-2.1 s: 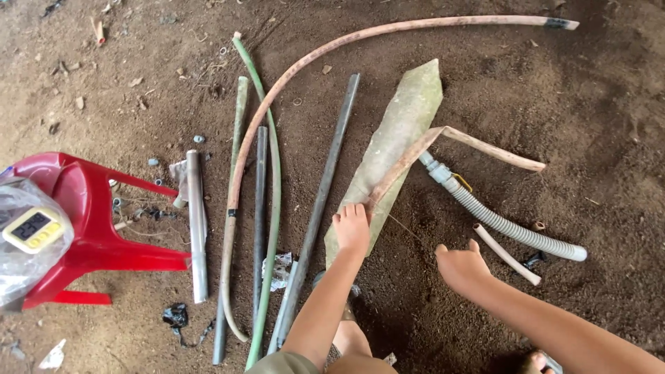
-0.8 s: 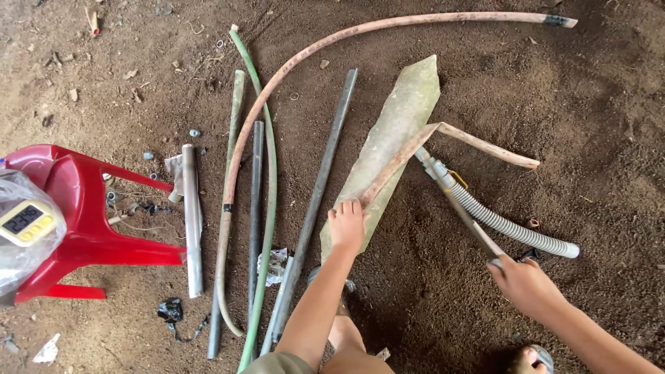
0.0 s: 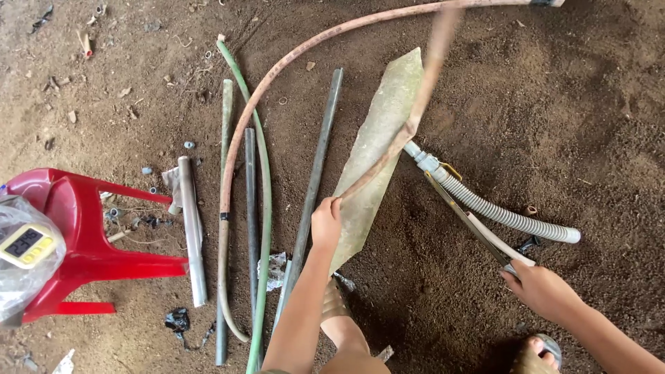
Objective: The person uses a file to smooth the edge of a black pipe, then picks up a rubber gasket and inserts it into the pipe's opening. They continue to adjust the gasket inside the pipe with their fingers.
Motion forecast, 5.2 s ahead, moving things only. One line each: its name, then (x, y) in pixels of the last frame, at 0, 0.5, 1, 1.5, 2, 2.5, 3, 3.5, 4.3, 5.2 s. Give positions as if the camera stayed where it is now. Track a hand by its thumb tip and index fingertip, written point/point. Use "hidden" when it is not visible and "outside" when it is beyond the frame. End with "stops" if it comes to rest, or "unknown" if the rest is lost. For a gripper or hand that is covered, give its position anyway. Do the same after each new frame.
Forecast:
bent flattened pink pipe: (409, 129) (412, 132) (414, 132) (406, 131) (410, 133) (412, 136) (413, 135) (423, 138) (442, 139) (442, 139)
saw blade with taped handle: (473, 229) (472, 226) (469, 228) (459, 221) (396, 203) (399, 217) (414, 208) (450, 210) (547, 207) (648, 253)
long dark gray pipe with black taped end: (310, 197) (310, 197) (310, 197) (310, 197) (310, 197) (310, 197) (310, 197) (310, 197) (310, 197) (328, 166)
left hand: (338, 203)/(336, 200) (341, 206)/(339, 202) (348, 219)/(337, 203) (338, 211)/(331, 198) (339, 212)/(331, 199) (338, 210)/(331, 198) (340, 213)/(333, 203) (343, 219)/(346, 206) (304, 216)/(305, 214) (316, 229)/(302, 230)
right hand: (505, 275)/(515, 280) (502, 274)/(513, 281) (501, 275)/(513, 283) (495, 270)/(504, 275) (432, 239)/(438, 239) (435, 249)/(441, 247) (446, 251)/(453, 244) (475, 255)/(483, 253) (570, 258)/(583, 262) (659, 311)/(656, 318)

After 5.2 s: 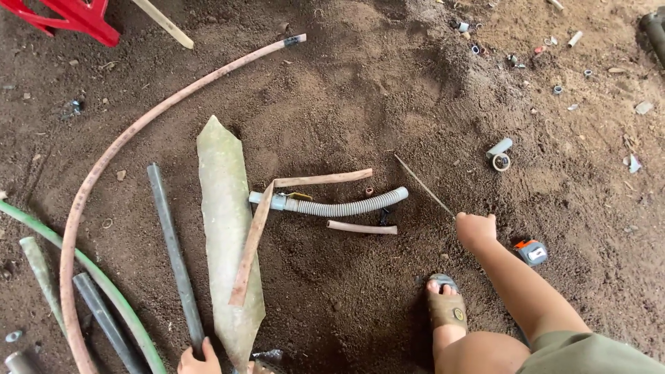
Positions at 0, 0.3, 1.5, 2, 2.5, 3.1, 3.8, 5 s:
saw blade with taped handle: (431, 193) (423, 196) (420, 201) stops
long dark gray pipe with black taped end: (179, 270) (174, 292) (249, 253) (263, 243) (275, 254) (222, 328) (268, 297) (339, 247)
long green hose: (107, 286) (107, 286) (107, 286) (107, 286) (107, 286) (107, 286) (107, 286) (138, 343)
left hand: (206, 337)/(192, 348) (207, 348)/(178, 353) (250, 295)/(236, 290) (246, 289)/(224, 274) (227, 344)/(218, 349) (226, 348)/(216, 346) (232, 349)/(220, 342) outside
right hand: (463, 224)/(466, 229) (453, 229)/(458, 232) (386, 258)/(385, 240) (400, 261)/(397, 242) (407, 246)/(407, 245) (351, 236)/(338, 219) (318, 256)/(296, 243) (356, 249)/(342, 229)

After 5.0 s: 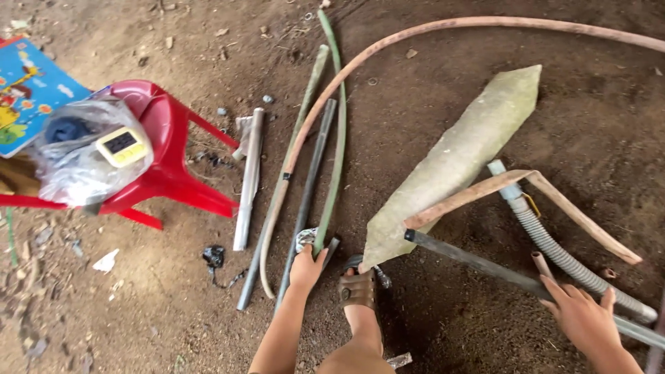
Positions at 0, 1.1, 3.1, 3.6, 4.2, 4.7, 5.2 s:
long dark gray pipe with black taped end: (540, 289) (550, 299) (627, 329) (624, 337) (664, 334) outside outside
shorter black pipe: (311, 187) (317, 190) (389, 210) (387, 203) (382, 191) stops
long green hose: (336, 182) (381, 203) stops
left hand: (325, 250)/(314, 254) (305, 249)/(300, 245) (368, 258)/(367, 244) unknown
right hand: (542, 303)/(546, 274) (548, 306)/(550, 281) (567, 329)/(564, 300) (556, 338)/(555, 316) (612, 326)/(618, 307) outside outside

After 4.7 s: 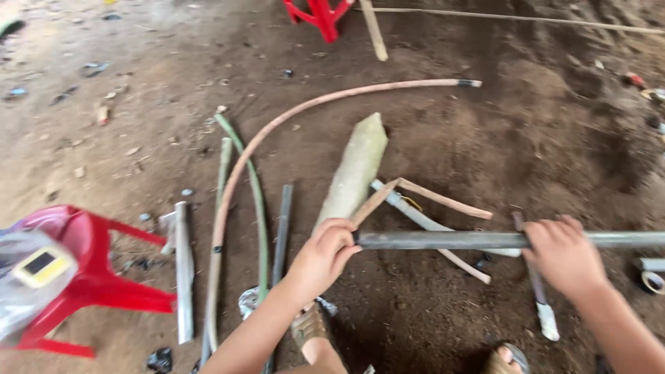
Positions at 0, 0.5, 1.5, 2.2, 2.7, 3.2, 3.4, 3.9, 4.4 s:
long dark gray pipe with black taped end: (519, 240) (522, 211) (452, 224) (431, 229) (421, 224) (429, 221) stops
left hand: (356, 250)/(347, 246) (380, 213)/(350, 162) (336, 195)/(328, 161) (319, 186)/(314, 181) (306, 184)/(305, 182) (324, 183)/(317, 184) (323, 185)/(316, 184) (314, 183)/(319, 172) (330, 185)/(331, 173)
right hand: (525, 250)/(531, 228) (550, 236)/(569, 214) (458, 250)/(472, 221) (452, 249)/(463, 223) (446, 253)/(455, 221) (457, 254)/(467, 220) stops

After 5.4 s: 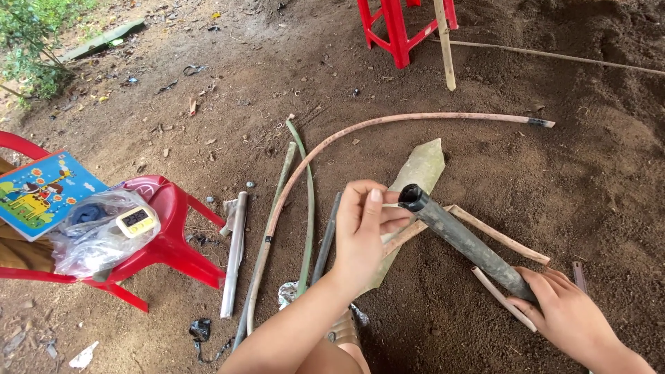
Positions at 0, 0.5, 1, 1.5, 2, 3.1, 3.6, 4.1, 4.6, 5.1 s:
long dark gray pipe with black taped end: (490, 263) (488, 263) (486, 264) (491, 278) (498, 287) (502, 294) stops
left hand: (379, 197)/(385, 190) (400, 209)/(394, 204) (399, 213)/(396, 217) (408, 233)/(401, 241) (409, 241)/(402, 253) (427, 282)/(401, 258) (424, 249)/(412, 263) (415, 244)/(409, 266) (417, 250)/(412, 272) (412, 242)/(401, 269)
right hand: (509, 305)/(523, 271) (509, 304)/(522, 271) (504, 303)/(510, 264) (500, 306)/(510, 280) (506, 318)/(511, 296) (491, 314)/(494, 278) (489, 311)/(494, 280) (492, 312)/(491, 282) (503, 318)/(495, 290) (508, 314)/(497, 287)

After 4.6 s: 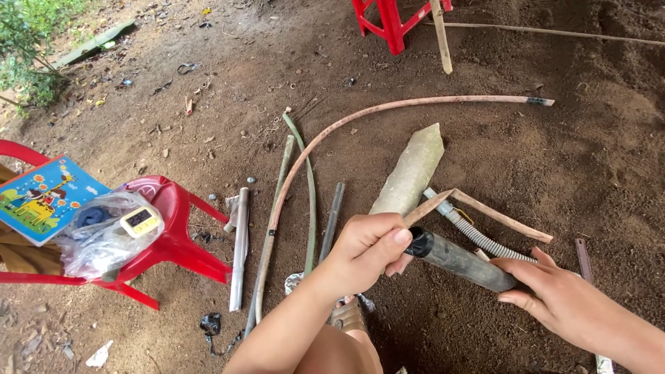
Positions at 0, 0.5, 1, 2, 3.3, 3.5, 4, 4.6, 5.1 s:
long dark gray pipe with black taped end: (494, 277) (495, 276) (502, 257) (504, 261) (491, 255) (490, 254) (486, 239) (468, 255) (482, 265)
left hand: (408, 234)/(404, 256) (403, 226)/(393, 254) (393, 191)/(404, 217) (396, 200)/(399, 229) (416, 213)/(415, 226) (407, 208)/(415, 223) (404, 200)/(417, 207) (363, 208)/(383, 216) (359, 209)/(382, 218)
right hand: (502, 298)/(494, 270) (507, 294)/(496, 267) (510, 271)/(499, 249) (487, 274)/(509, 245) (488, 272)/(509, 240) (485, 271)/(507, 240) (494, 257)/(510, 230) (457, 269)/(473, 241) (456, 270)/(472, 245)

